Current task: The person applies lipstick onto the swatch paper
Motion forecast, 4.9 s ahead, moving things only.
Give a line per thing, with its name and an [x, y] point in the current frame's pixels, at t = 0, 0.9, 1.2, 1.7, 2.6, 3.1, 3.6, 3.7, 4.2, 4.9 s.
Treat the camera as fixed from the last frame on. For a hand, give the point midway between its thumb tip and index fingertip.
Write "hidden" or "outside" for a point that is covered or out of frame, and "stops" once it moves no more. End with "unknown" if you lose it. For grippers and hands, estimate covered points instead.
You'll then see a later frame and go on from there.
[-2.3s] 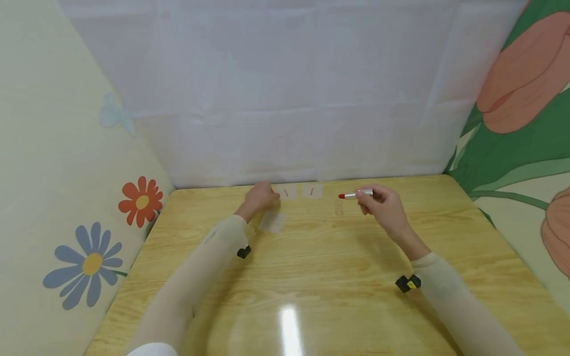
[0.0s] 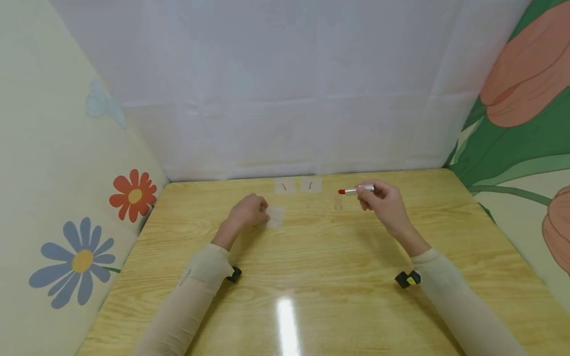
red lipstick in silver tube: [355, 190] [354, 191] [345, 192] [321, 189] [286, 202] [282, 204] stops
right hand: [337, 188] [336, 190] [327, 190] [304, 189] [268, 202] [262, 206] stops

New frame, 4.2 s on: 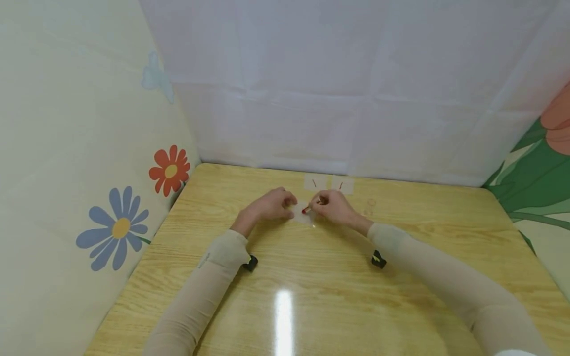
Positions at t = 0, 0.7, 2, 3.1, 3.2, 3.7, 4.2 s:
red lipstick in silver tube: [312, 205] [315, 205] [354, 189] [351, 192] [352, 192] [350, 212] [350, 222]
left hand: [277, 208] [277, 208] [325, 181] [329, 182] [329, 182] [331, 204] [333, 217]
right hand: [292, 205] [295, 203] [344, 186] [334, 196] [333, 196] [351, 200] [346, 201]

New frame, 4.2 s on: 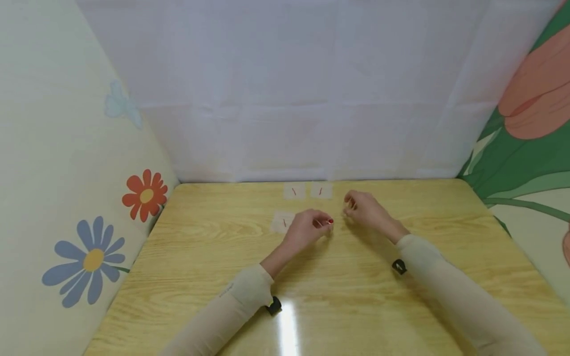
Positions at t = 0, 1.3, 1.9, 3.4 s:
clear lipstick cap: [348, 209] [345, 197] [339, 210] hidden

